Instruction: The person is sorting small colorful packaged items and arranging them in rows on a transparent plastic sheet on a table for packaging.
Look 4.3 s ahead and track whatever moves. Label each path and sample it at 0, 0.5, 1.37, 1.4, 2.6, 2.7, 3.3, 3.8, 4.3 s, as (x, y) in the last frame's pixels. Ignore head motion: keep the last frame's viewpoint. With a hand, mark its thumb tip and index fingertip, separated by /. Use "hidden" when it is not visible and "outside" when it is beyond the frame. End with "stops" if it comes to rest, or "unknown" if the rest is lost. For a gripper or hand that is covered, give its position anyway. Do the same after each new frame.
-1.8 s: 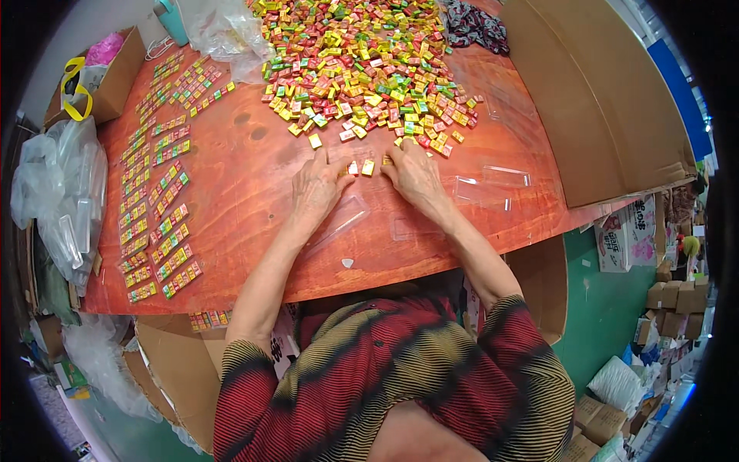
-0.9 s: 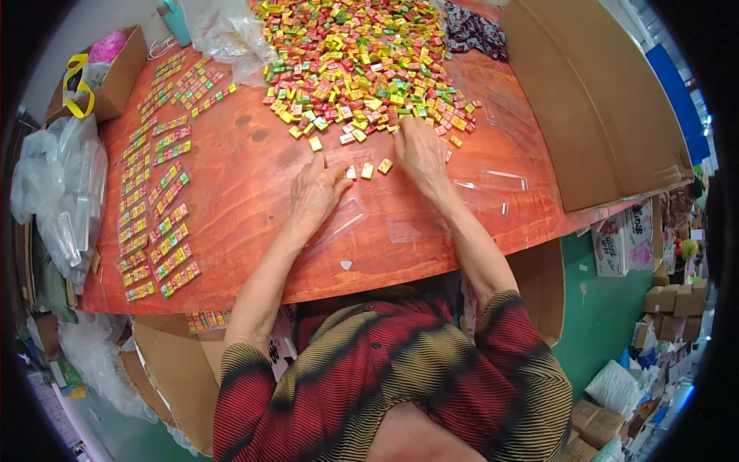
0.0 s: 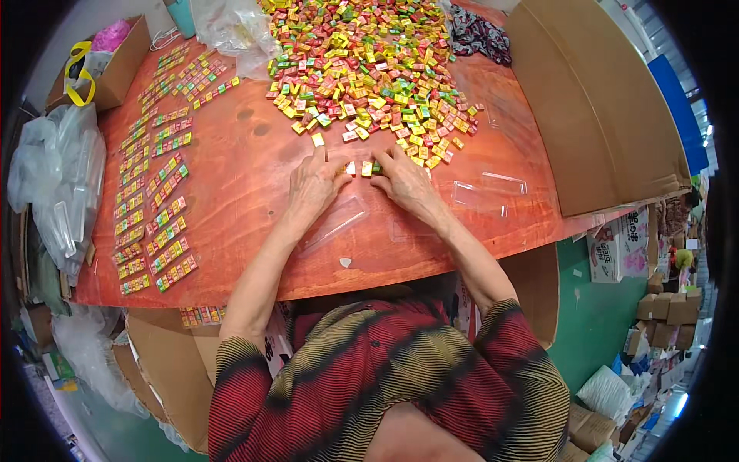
clear plastic tray: (335, 226) (335, 226) (335, 226) (335, 226) (330, 228) (330, 228) (324, 226) (321, 225) (316, 226)
row of small colorful packets: (365, 169) (363, 168) (331, 219) (331, 219) (328, 226) (328, 225) (323, 226) (320, 227) (316, 225)
left hand: (350, 180)/(349, 162) (347, 183)/(347, 164) (326, 235)/(316, 212) (326, 238)/(315, 213) (329, 242)/(318, 213) (329, 239)/(318, 212) (318, 248)/(315, 223) (317, 248)/(315, 223) (311, 245)/(306, 218)
right hand: (377, 182)/(379, 157) (383, 182)/(383, 160) (351, 220)/(341, 201) (353, 221)/(342, 200) (355, 228)/(342, 203) (355, 227)/(343, 203) (355, 235)/(355, 206) (367, 221)/(357, 206) (353, 222)/(352, 216)

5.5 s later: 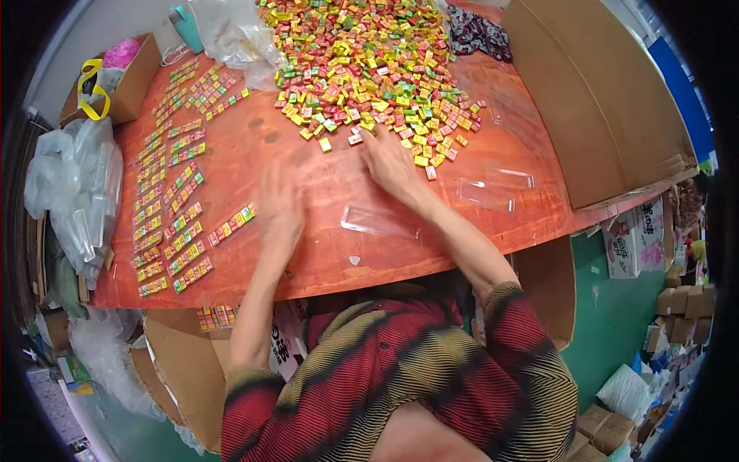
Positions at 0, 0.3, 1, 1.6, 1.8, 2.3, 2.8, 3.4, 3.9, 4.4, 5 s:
left hand: (301, 191)/(290, 165) (348, 160)/(346, 138) (331, 183)/(329, 165) (320, 184)/(315, 172) (317, 189)/(305, 178) (350, 185)/(342, 160) (361, 183)/(359, 164) (370, 180)/(369, 159) (363, 187)/(365, 167) (361, 189)/(358, 173) (346, 192)/(342, 176)
right hand: (367, 155)/(365, 140) (360, 161)/(351, 153) (356, 177)/(353, 167) (332, 181)/(330, 175) (332, 186)/(333, 179) (365, 165)/(365, 162) (373, 169)/(380, 164) (381, 167)/(384, 159) (385, 151)/(384, 141) (391, 161)/(396, 155) (368, 171)/(372, 158)

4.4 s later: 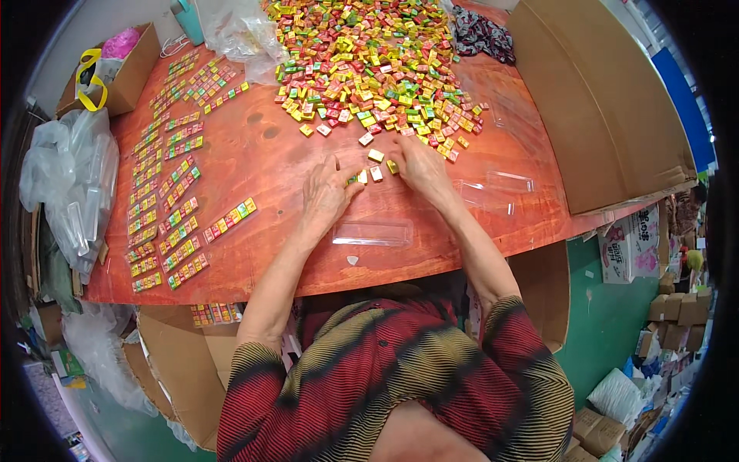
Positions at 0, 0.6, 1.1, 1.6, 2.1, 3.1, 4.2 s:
clear plastic tray: (372, 233) (372, 233) (372, 233) (372, 233) (372, 233) (375, 235) (279, 229)
row of mostly yellow packets: hidden hidden (360, 176) (358, 176) (358, 177) (373, 231) (280, 228)
left hand: (360, 188)/(358, 171) (345, 190)/(342, 174) (354, 190)/(352, 167) (342, 190)/(344, 169) (352, 191)/(352, 169) (366, 257)/(356, 218) (287, 241)/(272, 213)
right hand: (392, 160)/(397, 154) (368, 170)/(373, 157) (375, 187)/(369, 159) (395, 175)/(403, 170) (376, 189)/(376, 169) (389, 263)/(391, 219) (401, 223)/(393, 204)

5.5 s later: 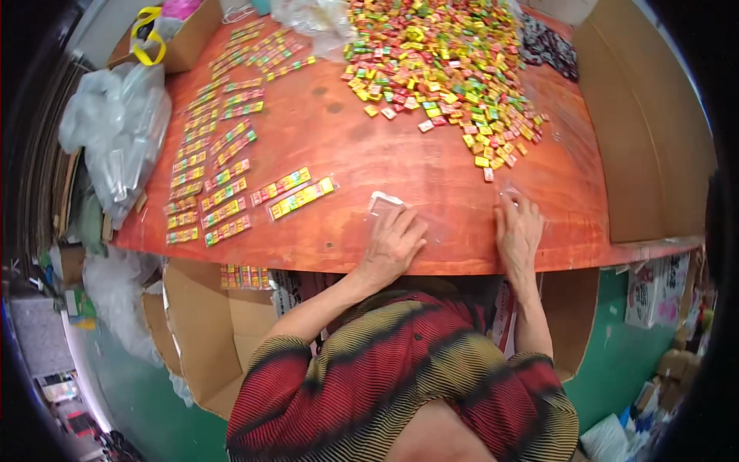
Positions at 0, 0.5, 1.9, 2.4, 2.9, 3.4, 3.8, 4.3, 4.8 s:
clear plastic tray: (281, 186) (297, 157) (291, 85) stops
clear plastic tray: (303, 199) (312, 174) (286, 104) stops
row of small colorful packets: (281, 186) (298, 157) (291, 85) stops
row of mostly yellow packets: (303, 198) (312, 173) (286, 103) stops
left hand: (420, 242)/(423, 223) (338, 174)/(318, 147) (397, 171)/(401, 148) (386, 156)/(381, 138) (384, 179)/(376, 166) (381, 188)/(376, 171) (391, 189)/(391, 166) (373, 194)/(371, 171) (398, 193)/(400, 169)
right hand: (499, 213)/(503, 198) (434, 230)/(435, 207) (438, 158)/(431, 141) (408, 150)/(406, 142) (414, 149)/(413, 142) (397, 179)/(394, 165) (433, 163)/(436, 155) (389, 180)/(385, 157) (429, 174)/(422, 162)

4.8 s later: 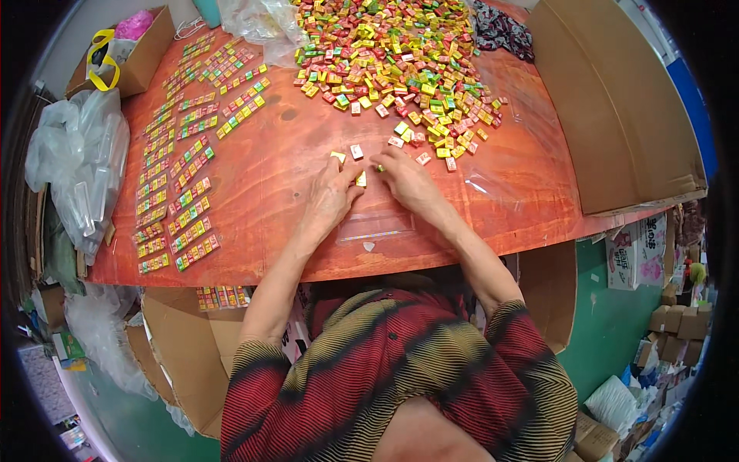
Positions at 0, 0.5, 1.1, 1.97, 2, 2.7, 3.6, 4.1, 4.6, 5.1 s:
clear plastic tray: (375, 226) (375, 226) (375, 226) (375, 226) (375, 226) (375, 226) (368, 233) (275, 204) (260, 199) (260, 199)
row of small colorful packets: hidden hidden (385, 177) (392, 177) (393, 177) (383, 208) (369, 231) (275, 203) (260, 197) (260, 197)
left hand: (363, 194)/(363, 170) (386, 181)/(378, 161) (386, 189)/(386, 167) (389, 189)/(389, 167) (389, 189)/(389, 167) (379, 220)/(378, 198) (376, 266)/(368, 226) (292, 217)/(288, 191) (359, 177)/(356, 155) (361, 177)/(367, 157)
right hand: (393, 171)/(385, 160) (405, 172)/(397, 159) (416, 171)/(418, 165) (414, 183)/(420, 158) (411, 185)/(416, 159) (398, 216)/(396, 199) (382, 270)/(393, 221) (377, 162)/(379, 136) (434, 179)/(429, 167) (393, 182)/(387, 167)

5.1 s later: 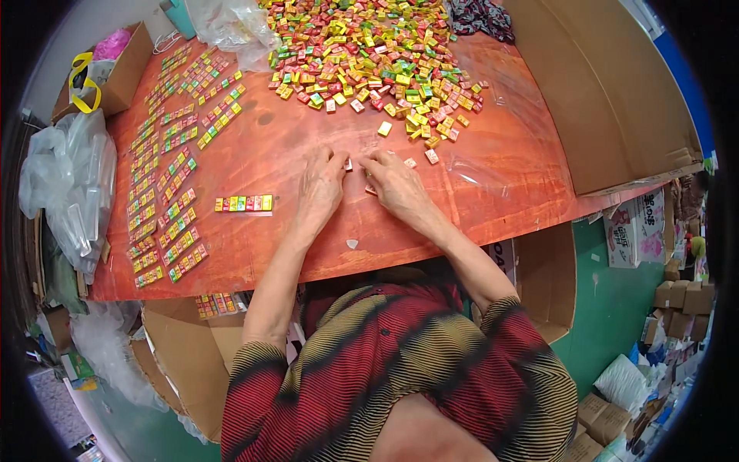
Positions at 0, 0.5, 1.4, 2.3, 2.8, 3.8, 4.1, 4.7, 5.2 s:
left hand: (341, 174)/(345, 154) (334, 176)/(335, 162) (370, 175)/(367, 155) (360, 182)/(359, 155) (370, 175)/(368, 151) (373, 180)/(371, 162) (372, 179)/(370, 161) (372, 182)/(373, 158) (359, 185)/(356, 153)
right hand: (373, 177)/(366, 163) (371, 167)/(373, 160) (379, 191)/(377, 175) (381, 180)/(377, 166) (384, 173)/(388, 165) (383, 139)/(384, 133) (392, 161)/(392, 142) (398, 182)/(398, 159) (465, 188)/(471, 178)

